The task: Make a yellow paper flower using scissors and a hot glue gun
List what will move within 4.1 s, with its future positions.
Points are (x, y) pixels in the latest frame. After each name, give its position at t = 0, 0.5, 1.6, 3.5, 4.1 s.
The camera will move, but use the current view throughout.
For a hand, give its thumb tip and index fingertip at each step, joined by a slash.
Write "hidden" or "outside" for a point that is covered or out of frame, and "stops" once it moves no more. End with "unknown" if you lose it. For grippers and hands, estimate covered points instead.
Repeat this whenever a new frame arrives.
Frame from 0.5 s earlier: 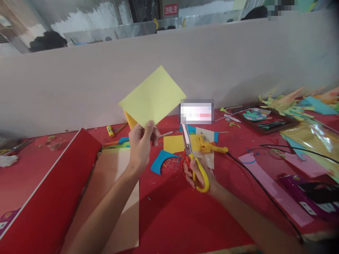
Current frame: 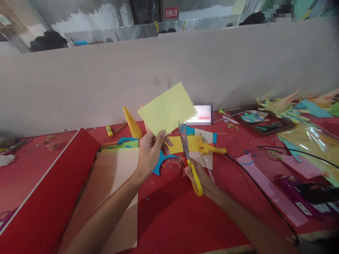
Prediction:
pale yellow paper sheet: (167, 111) (179, 119) (180, 122) (173, 128) (170, 129)
yellow and red handled scissors: (189, 161) (193, 159) (196, 157) (193, 156) (192, 157)
left hand: (166, 129)/(165, 140) (177, 138)/(175, 145) (180, 142)/(177, 159) (166, 137)/(158, 147) (165, 135)/(154, 143)
right hand: (183, 165)/(179, 167) (187, 161)/(178, 165) (191, 162)/(184, 165) (187, 160)/(188, 166) (186, 161)/(187, 166)

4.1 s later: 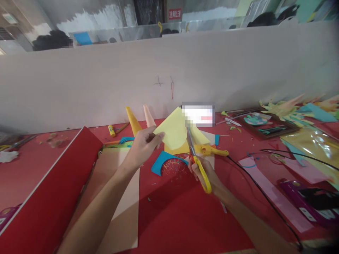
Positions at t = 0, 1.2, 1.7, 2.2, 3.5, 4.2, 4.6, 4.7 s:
pale yellow paper sheet: (173, 130) (171, 138) (169, 141) (166, 133) (174, 136) (174, 134) (171, 132) (171, 131)
left hand: (168, 135)/(157, 143) (165, 130)/(151, 142) (162, 132)/(148, 142) (160, 128)/(147, 138) (183, 145)/(181, 147) (181, 142)/(180, 149) (179, 140)/(178, 144) (178, 139)/(176, 144)

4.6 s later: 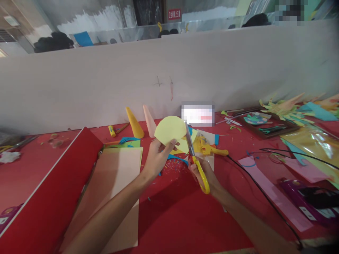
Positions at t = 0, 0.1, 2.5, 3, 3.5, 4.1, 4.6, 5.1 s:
left hand: (178, 139)/(177, 144) (177, 138)/(176, 144) (170, 134)/(167, 140) (164, 130)/(161, 137) (164, 131)/(161, 137) (167, 133)/(163, 141) (165, 132)/(161, 140) (162, 130)/(156, 137)

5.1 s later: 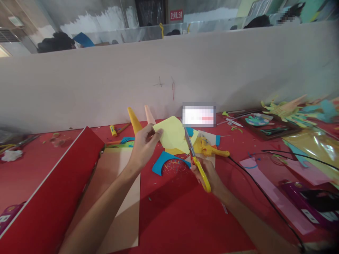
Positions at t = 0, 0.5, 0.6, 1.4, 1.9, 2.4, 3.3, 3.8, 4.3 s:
pale yellow paper sheet: (171, 133) (172, 135) (173, 137) (170, 140) (162, 120) (158, 118) (165, 126) (166, 126) (168, 127)
yellow and red handled scissors: (194, 158) (195, 159) (195, 159) (192, 160) (193, 159) (191, 156) (187, 157) (186, 158) (188, 156)
left hand: (163, 130)/(158, 138) (165, 130)/(160, 137) (166, 131)/(162, 131) (161, 128)/(160, 134) (164, 130)/(159, 131) (164, 130)/(160, 132) (173, 136)/(168, 140) (175, 136)/(168, 141) (177, 137)/(170, 141)
right hand: (186, 164)/(193, 169) (193, 163)/(189, 168) (193, 163)/(189, 168) (188, 166)/(189, 172) (190, 164)/(187, 169) (189, 159)/(187, 170) (184, 162)/(180, 170) (184, 162)/(179, 170) (185, 160)/(182, 169)

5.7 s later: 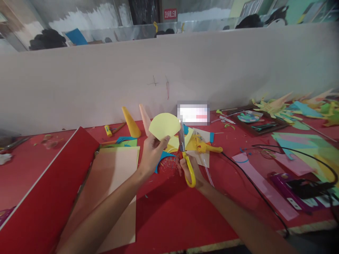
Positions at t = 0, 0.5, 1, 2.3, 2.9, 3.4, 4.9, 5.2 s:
pale yellow paper sheet: (165, 126) (164, 126) (162, 125) (166, 131) (165, 130) (163, 128) (153, 123) (157, 122)
left hand: (171, 135)/(166, 141) (169, 136)/(166, 140) (168, 135)/(164, 140) (176, 140)/(171, 144) (174, 138)/(169, 143) (171, 136)/(165, 142) (160, 132)/(157, 141) (163, 132)/(159, 141)

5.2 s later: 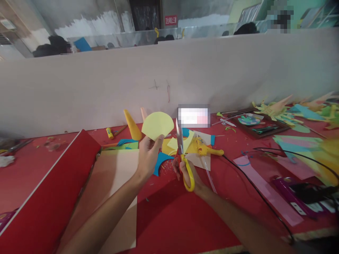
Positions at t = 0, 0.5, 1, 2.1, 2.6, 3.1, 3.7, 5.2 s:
pale yellow paper sheet: (158, 125) (165, 129) (164, 130) (160, 127) (161, 128) (164, 131) (163, 131) (178, 141)
yellow and red handled scissors: (183, 156) (185, 156) (183, 156) (181, 155) (182, 157) (183, 156) (183, 156) (153, 182)
left hand: (164, 135)/(160, 144) (169, 137)/(164, 143) (164, 139)/(161, 143) (159, 131)/(161, 141) (166, 135)/(164, 137) (170, 137)/(169, 140) (169, 137)/(168, 146) (179, 147)/(176, 155)
right hand: (180, 160)/(176, 170) (179, 159)/(180, 171) (178, 160)/(178, 170) (181, 159)/(171, 170) (181, 160)/(175, 174) (181, 159)/(177, 174) (179, 161)/(180, 174) (162, 186)/(158, 177)

